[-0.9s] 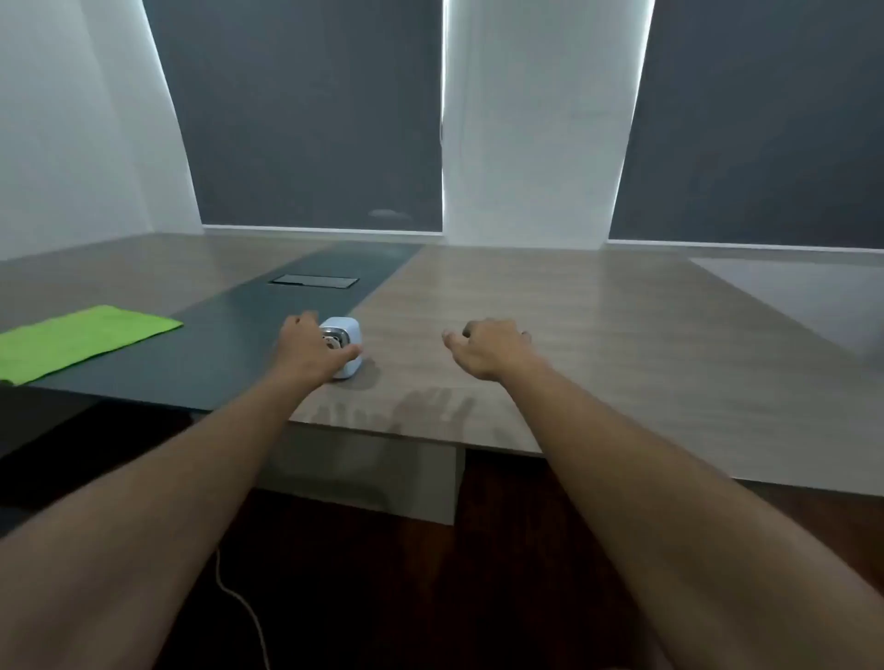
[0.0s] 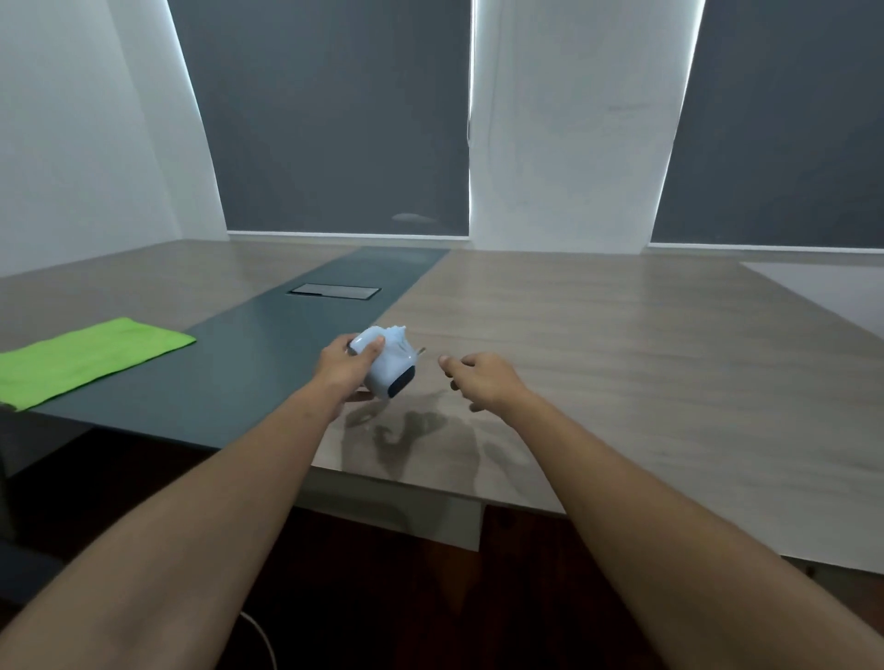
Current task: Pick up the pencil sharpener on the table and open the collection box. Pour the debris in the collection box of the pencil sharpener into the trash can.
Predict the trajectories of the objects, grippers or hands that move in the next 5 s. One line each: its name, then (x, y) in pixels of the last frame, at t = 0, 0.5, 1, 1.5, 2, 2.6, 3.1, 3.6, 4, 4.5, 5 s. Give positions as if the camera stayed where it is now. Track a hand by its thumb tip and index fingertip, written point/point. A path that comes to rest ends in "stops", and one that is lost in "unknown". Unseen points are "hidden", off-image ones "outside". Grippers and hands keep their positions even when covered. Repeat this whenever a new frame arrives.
light blue pencil sharpener: (387, 361) (455, 370) (456, 372) (468, 386) (456, 379) stops
small translucent collection box: hidden (476, 387) (529, 384) (586, 401) outside outside outside outside outside outside outside
left hand: (382, 339)/(371, 341) (456, 348)/(451, 342) (470, 372)/(455, 344) (490, 402)/(454, 354) (881, 456)/(799, 410) outside outside outside outside outside outside
right hand: (444, 357)/(456, 389) (465, 354)/(471, 373) (539, 374)/(555, 364) (595, 411)/(608, 387) outside outside outside outside outside outside outside

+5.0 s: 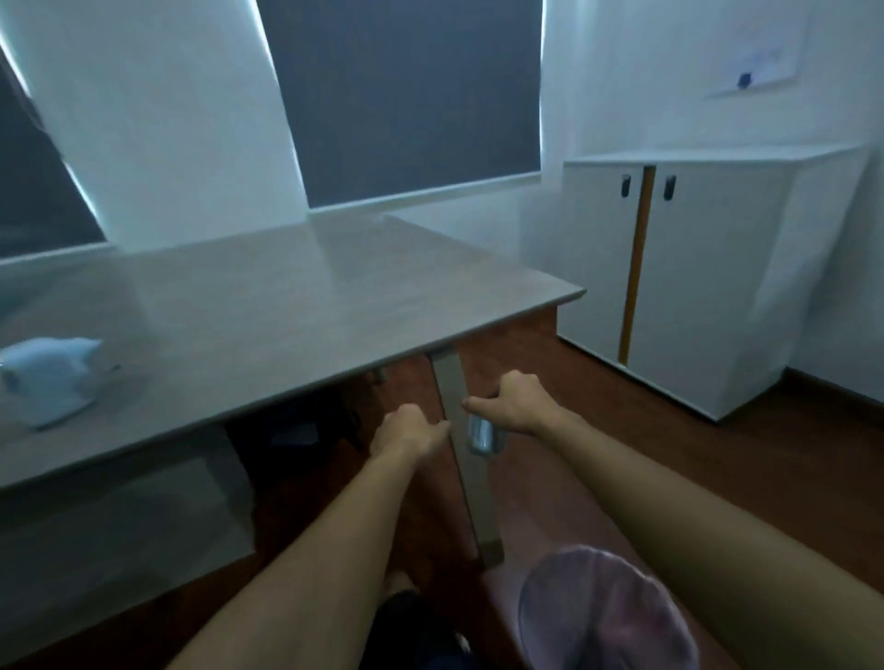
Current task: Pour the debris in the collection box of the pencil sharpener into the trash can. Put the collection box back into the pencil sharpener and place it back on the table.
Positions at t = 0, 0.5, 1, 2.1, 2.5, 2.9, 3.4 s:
light blue pencil sharpener: (48, 380) (48, 380) (66, 367) (72, 354) outside outside outside
small translucent collection box: (483, 431) (245, 311) (165, 342) (53, 344) hidden hidden hidden
left hand: (453, 419)/(427, 426) (123, 319)/(113, 309) (48, 355)/outside outside outside outside outside
right hand: (461, 398)/(495, 415) (225, 275)/(265, 292) (149, 310)/(193, 318) (32, 326)/(72, 329) outside outside outside/(14, 357)

